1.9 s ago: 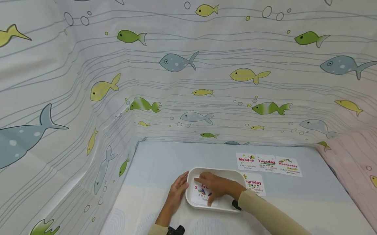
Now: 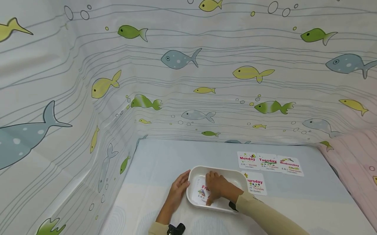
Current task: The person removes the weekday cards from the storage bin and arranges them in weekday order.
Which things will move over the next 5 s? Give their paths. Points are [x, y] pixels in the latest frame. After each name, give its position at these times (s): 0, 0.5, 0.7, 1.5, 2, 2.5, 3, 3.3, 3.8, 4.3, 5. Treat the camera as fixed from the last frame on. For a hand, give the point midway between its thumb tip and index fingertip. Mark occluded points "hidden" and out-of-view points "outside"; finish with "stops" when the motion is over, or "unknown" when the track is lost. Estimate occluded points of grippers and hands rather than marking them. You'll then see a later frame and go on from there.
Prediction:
Friday card: [206, 191] [206, 192] [206, 191] [213, 188] [219, 181] [231, 174] [251, 168] [262, 169] [274, 173] [278, 181] [279, 184]
right hand: [204, 194] [204, 192] [204, 187] [208, 178] [216, 174] [229, 168] [251, 161] [263, 162] [275, 166] [281, 174] [279, 178]

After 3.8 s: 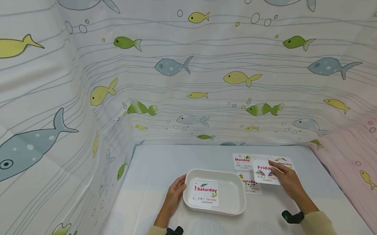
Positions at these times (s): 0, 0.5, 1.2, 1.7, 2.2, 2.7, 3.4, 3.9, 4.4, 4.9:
Friday card: [266, 172] [272, 179] [272, 183] stops
right hand: [268, 165] [274, 173] [273, 177] [273, 179] [272, 181] [272, 183] [271, 182] [268, 177] [250, 169] [223, 175]

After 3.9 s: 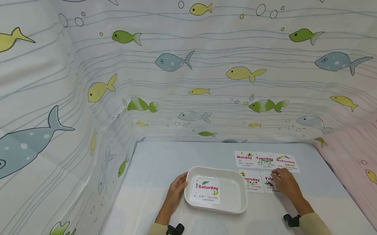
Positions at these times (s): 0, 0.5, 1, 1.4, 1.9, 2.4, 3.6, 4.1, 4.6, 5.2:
right hand: [270, 176] [252, 168] [225, 173] [211, 176] [212, 178] [212, 177] [200, 190] [198, 192] [197, 192] [203, 194]

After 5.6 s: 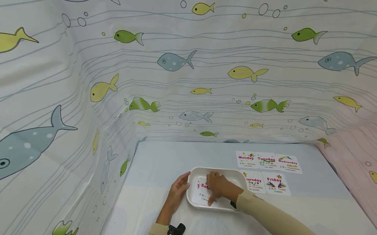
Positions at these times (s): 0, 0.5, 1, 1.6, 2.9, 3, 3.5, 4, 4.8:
Saturday card: [209, 191] [209, 192] [210, 190] [211, 188] [236, 174] [239, 172] [256, 170] [277, 167] [291, 176]
right hand: [206, 193] [208, 194] [208, 188] [207, 182] [234, 169] [238, 168] [255, 165] [277, 163] [295, 170]

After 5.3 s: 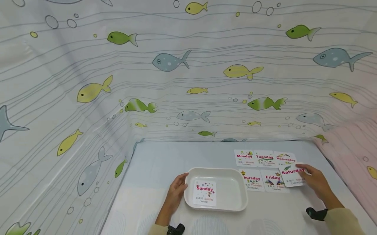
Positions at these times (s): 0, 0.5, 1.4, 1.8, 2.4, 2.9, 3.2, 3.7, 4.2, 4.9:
Saturday card: [293, 175] [292, 176] [297, 179] [298, 181] stops
right hand: [298, 168] [296, 170] [301, 175] [302, 176] [298, 182] [300, 181] [300, 178] [294, 173] [282, 170] [263, 168]

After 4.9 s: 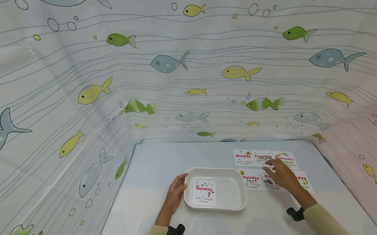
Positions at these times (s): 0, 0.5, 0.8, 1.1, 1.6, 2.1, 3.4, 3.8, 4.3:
right hand: [262, 168] [249, 169] [242, 169] [234, 169] [219, 170] [207, 173] [197, 190] [199, 192] [203, 193]

